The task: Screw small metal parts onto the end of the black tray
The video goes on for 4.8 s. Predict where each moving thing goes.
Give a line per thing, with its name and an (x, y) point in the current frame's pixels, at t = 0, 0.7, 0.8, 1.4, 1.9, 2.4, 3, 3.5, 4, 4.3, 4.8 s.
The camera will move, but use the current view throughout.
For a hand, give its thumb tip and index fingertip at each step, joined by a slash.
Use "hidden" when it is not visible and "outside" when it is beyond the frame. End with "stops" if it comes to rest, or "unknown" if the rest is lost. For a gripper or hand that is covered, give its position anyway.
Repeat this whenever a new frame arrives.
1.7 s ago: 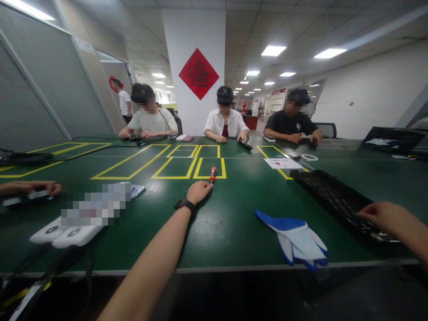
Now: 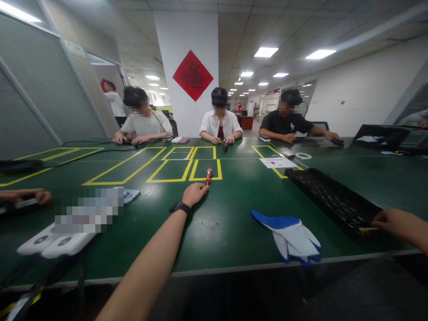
red-handled screwdriver: (209, 177) (209, 177) (209, 177) (209, 177) (209, 178) (208, 178) (208, 177) (208, 178) (204, 176) (187, 172) (195, 170)
black tray: (332, 198) (332, 198) (332, 198) (332, 198) (332, 198) (332, 198) (332, 198) (335, 201) (314, 187) (227, 184) (213, 185)
small brass metal part: (368, 230) (368, 230) (369, 230) (369, 229) (363, 229) (363, 231) (359, 229) (290, 203) (222, 178) stops
left hand: (209, 186)/(205, 195) (209, 185)/(204, 195) (209, 185)/(204, 195) (209, 186)/(205, 195) (209, 186)/(204, 195) (208, 186)/(204, 195) (209, 186)/(205, 195) (209, 185)/(204, 194) (207, 184)/(204, 190) (195, 178)/(197, 185) (197, 177)/(197, 184)
right hand: (375, 223)/(378, 227) (373, 215)/(376, 216) unknown

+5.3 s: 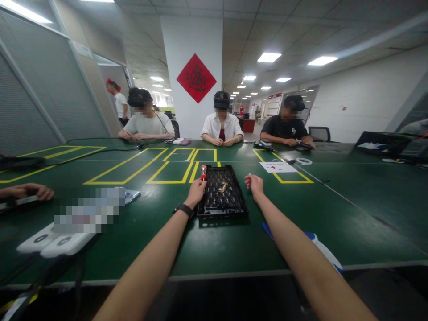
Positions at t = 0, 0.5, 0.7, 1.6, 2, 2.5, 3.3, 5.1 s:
red-handled screwdriver: (203, 175) (231, 161) (248, 176) (245, 184) stops
small brass metal part: (224, 187) (224, 187) (224, 187) (225, 185) (221, 183) (237, 177) (213, 206) (222, 209)
left hand: (205, 181)/(205, 190) (227, 179)/(225, 182) (212, 176)/(210, 172) (203, 183)/(204, 177) stops
right hand: (250, 175)/(246, 179) (226, 159)/(223, 164) (243, 173)/(244, 178) (222, 184)/(227, 181) (220, 185)/(223, 185) (244, 175)/(241, 174) (222, 205)/(217, 204) (221, 206)/(220, 205)

